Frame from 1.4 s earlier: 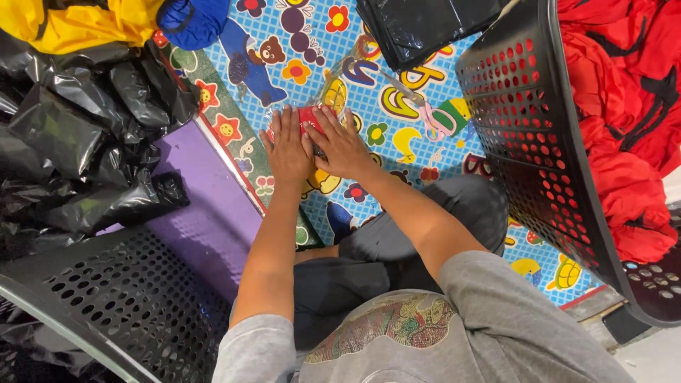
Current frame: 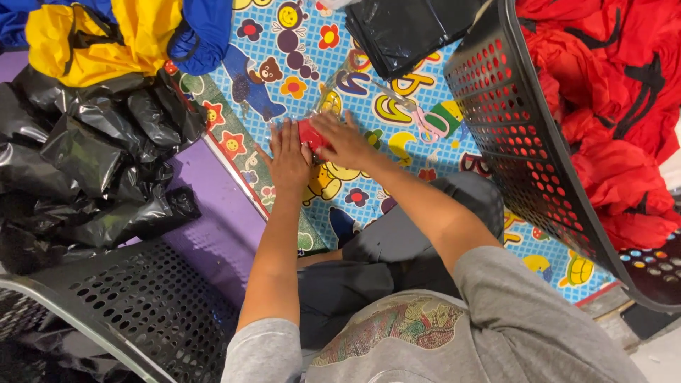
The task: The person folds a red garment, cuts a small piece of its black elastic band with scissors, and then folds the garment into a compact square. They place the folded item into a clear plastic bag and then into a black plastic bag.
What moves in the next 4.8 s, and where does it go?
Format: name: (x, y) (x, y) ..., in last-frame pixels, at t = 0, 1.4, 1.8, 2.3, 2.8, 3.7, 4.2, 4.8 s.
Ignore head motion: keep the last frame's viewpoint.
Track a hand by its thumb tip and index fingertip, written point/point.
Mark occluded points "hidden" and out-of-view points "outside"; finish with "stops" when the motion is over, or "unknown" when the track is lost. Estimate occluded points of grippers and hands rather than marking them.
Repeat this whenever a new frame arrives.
red garment in clear plastic bag: (311, 135) (328, 152) (321, 178) (326, 208) (327, 213) (358, 183) stops
black plastic bag: (410, 30) (399, 32) (309, 120) (313, 148) (313, 148) (302, 162) (291, 170) (292, 169)
left hand: (305, 145)/(293, 122) (320, 162)/(306, 148) (316, 190)/(302, 175) (317, 218)/(315, 198) (318, 219)/(317, 200) (295, 194)/(292, 175) (290, 190)/(290, 188) (288, 193)/(286, 184)
right hand: (319, 146)/(311, 118) (366, 43)/(363, 30) (290, 153)/(284, 137) (330, 210)/(322, 195) (331, 227)/(330, 200) (352, 175)/(365, 166) (354, 175)/(364, 168) (355, 180)/(360, 172)

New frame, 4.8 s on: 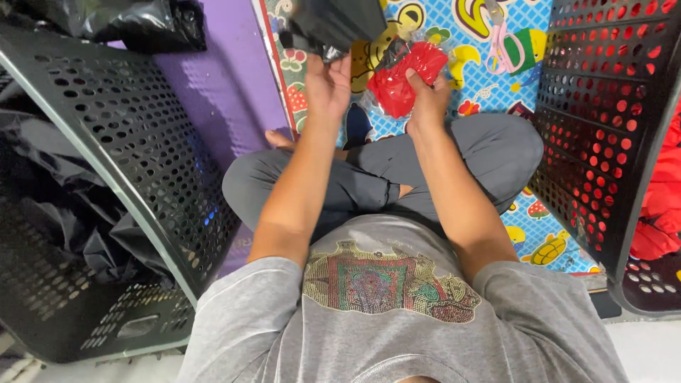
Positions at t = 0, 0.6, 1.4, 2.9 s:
red garment in clear plastic bag: (406, 78) (419, 75) (368, 99) (366, 86)
black plastic bag: (334, 23) (342, 48) (322, 35) (321, 46)
left hand: (320, 55)/(322, 42) (331, 83)/(331, 54) (336, 67)/(338, 58) (330, 88)/(333, 96)
right hand: (410, 71)/(418, 64) (423, 68)/(438, 60) (373, 96)/(375, 81) (369, 77)/(373, 69)

